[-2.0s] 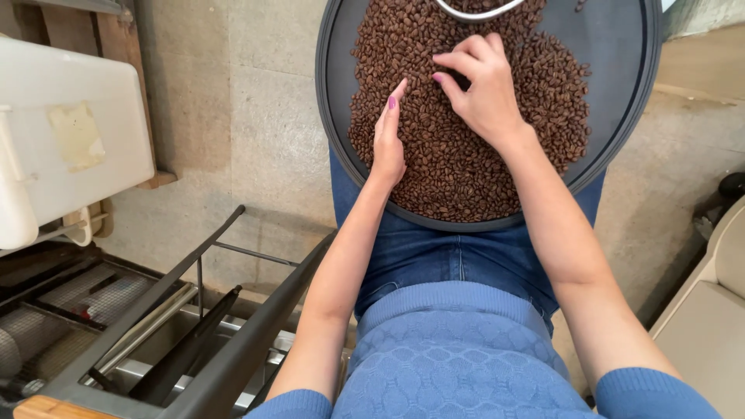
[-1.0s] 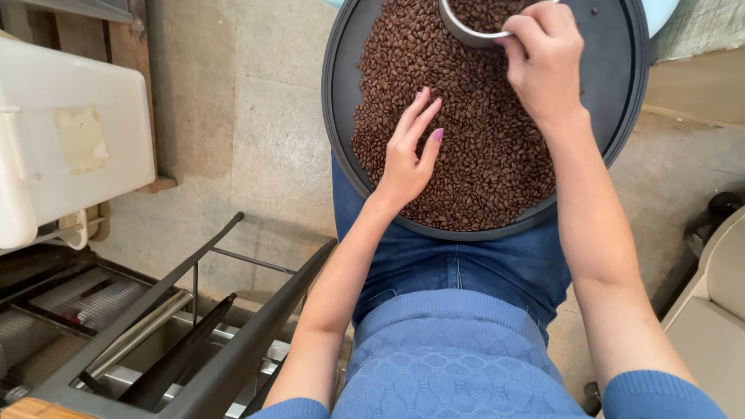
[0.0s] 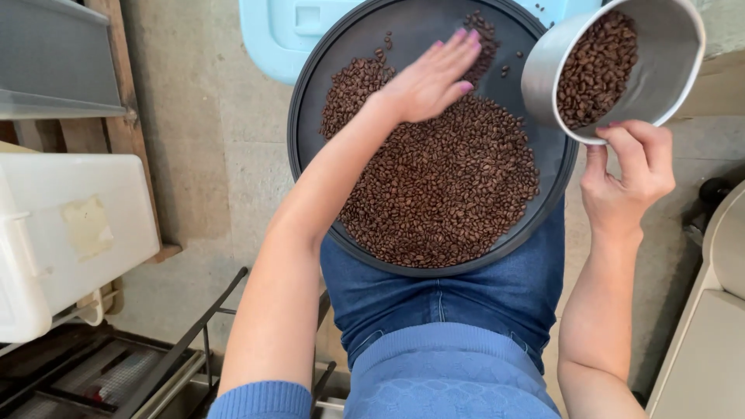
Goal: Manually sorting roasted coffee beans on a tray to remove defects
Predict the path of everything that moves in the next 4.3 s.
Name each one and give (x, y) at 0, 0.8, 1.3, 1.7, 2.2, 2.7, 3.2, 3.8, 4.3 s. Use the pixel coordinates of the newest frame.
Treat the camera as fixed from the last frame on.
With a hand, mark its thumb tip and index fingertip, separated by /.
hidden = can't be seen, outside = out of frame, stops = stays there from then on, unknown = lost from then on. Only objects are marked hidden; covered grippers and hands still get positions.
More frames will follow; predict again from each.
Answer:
metal cup with beans: (617, 68) (434, 50) (432, 87) stops
pile of roasted coffee beans: (436, 175) (409, 177) (410, 175) (418, 168) (411, 172) (408, 172) (405, 172) (415, 173) (421, 175)
left hand: (471, 84)/(479, 44) (485, 159)/(496, 132) (440, 173)/(459, 151) (382, 149)/(373, 121) (365, 143)/(392, 126) stops
right hand: (594, 140)/(601, 130) (458, 68)/(454, 65) (482, 89)/(491, 58) (455, 132)/(433, 115) (450, 132)/(417, 122) (432, 162)/(417, 131) (427, 153)/(417, 134) (455, 134)/(438, 122) (469, 106)/(456, 96)

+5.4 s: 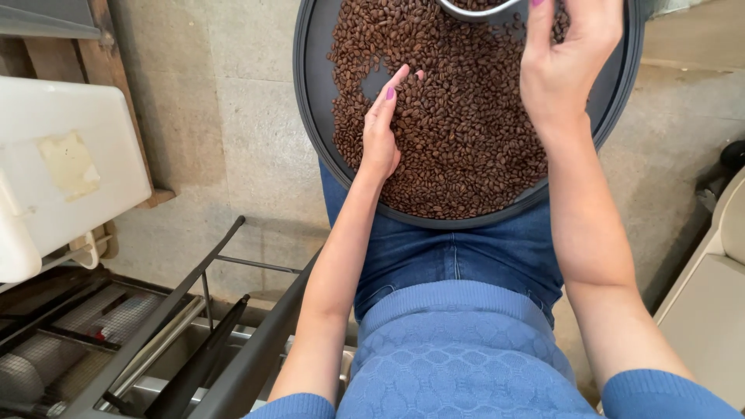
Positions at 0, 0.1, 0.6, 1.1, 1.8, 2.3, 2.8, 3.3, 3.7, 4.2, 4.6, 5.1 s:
pile of roasted coffee beans: (452, 116) (448, 116) (444, 114) (460, 119) (451, 119) (442, 114) (435, 118) (433, 121) (429, 125) (426, 123) (443, 122) (442, 121)
left hand: (393, 93)/(409, 69) (393, 93)/(410, 70) (395, 97)/(411, 74) (395, 95)/(408, 71) (393, 94)/(406, 70) (389, 89)/(414, 67) (391, 91)/(418, 68) (398, 91)/(426, 72) (402, 95)/(425, 74) (385, 91)/(423, 73) (383, 88)/(424, 71) (380, 115)/(383, 84)
right hand: (519, 1)/outside (478, 62)/(468, 62) (455, 88)/(456, 86) outside/(582, 18) (502, 65)/(476, 48) (482, 78)/(453, 61) (463, 113)/(454, 71) (454, 118)/(449, 86) (428, 120)/(427, 106) (442, 119)/(443, 113) (493, 10)/(495, 32) (519, 89)/(500, 73)

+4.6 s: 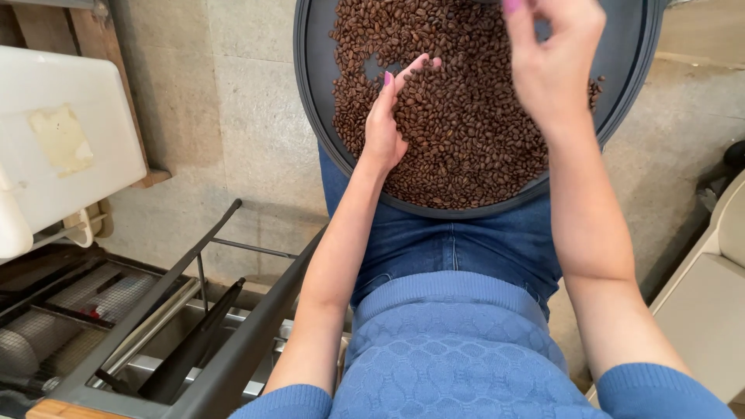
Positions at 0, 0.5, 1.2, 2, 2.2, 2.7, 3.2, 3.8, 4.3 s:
pile of roasted coffee beans: (448, 111) (448, 109) (442, 102) (442, 108) (442, 108) (438, 108) stops
left hand: (387, 73)/(430, 56) (384, 101)/(388, 68) (385, 98)/(405, 64) (388, 89)/(417, 63) stops
right hand: outside/(508, 14) (529, 77)/(510, 60) (491, 88)/(472, 61) (478, 100)/(476, 55) (479, 98)/(476, 55) (467, 123)/(460, 89) (452, 110)/(454, 94) (452, 106)/(452, 103) (428, 121)/(427, 106)

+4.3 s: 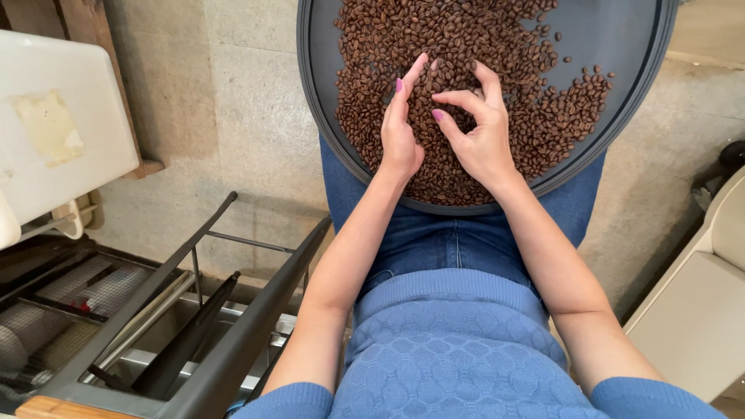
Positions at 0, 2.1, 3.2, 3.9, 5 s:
pile of roasted coffee beans: (440, 102) (443, 103) (450, 103) (439, 78) (434, 92)
left hand: (399, 83)/(427, 57) (393, 81)/(424, 57) (391, 82)/(404, 51) (387, 41)/(418, 16) (389, 59)/(421, 38)
right hand: (435, 117)/(434, 101) (459, 25)/(445, 14) outside (483, 30)/(454, 12) (467, 78)/(454, 53)

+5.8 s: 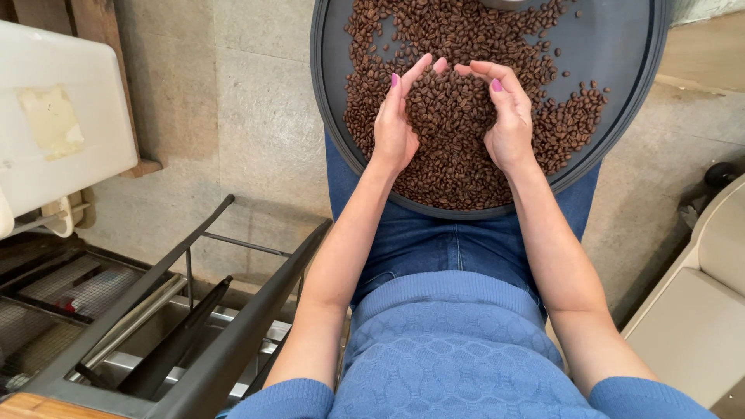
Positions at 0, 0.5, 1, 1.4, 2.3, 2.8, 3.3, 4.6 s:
left hand: (395, 75)/(433, 56) (395, 76)/(436, 60) (408, 105)/(418, 77) (411, 99)/(418, 69) (410, 89)/(434, 70) stops
right hand: (492, 84)/(471, 65) (488, 91)/(473, 67) (505, 101)/(491, 81) (500, 94)/(479, 70) (492, 93)/(481, 62) (467, 99)/(465, 75) (461, 94)/(460, 80) (463, 104)/(460, 86)

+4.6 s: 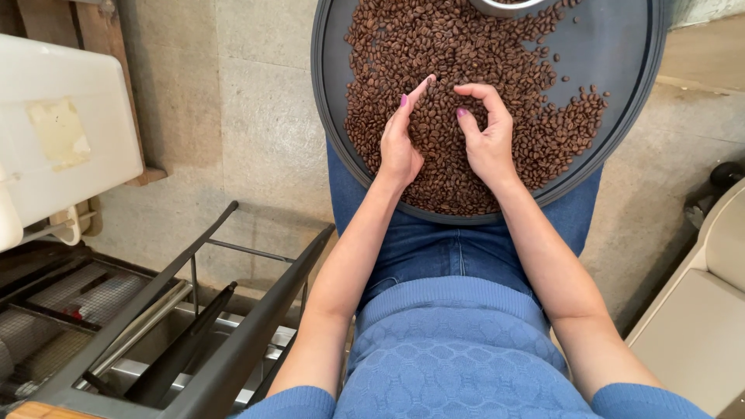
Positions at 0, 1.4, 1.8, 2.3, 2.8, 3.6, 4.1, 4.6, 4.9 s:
pile of roasted coffee beans: (440, 114) (447, 115) (444, 115) (452, 114) (448, 116) (443, 111) (445, 111) (464, 114) (465, 113)
left hand: (402, 96)/(427, 76) (396, 88)/(438, 73) (394, 89)/(440, 77) (389, 87)/(435, 71) (391, 89)/(436, 72) (398, 93)/(441, 77) (396, 97)/(428, 76) (429, 118)/(423, 78) (469, 195)/(421, 109)
right hand: (459, 109)/(456, 91) (480, 91)/(472, 72) (439, 95)/(464, 69) (496, 73)/(470, 61) (479, 100)/(468, 78) (447, 108)/(446, 100) (471, 92)/(461, 93) unknown

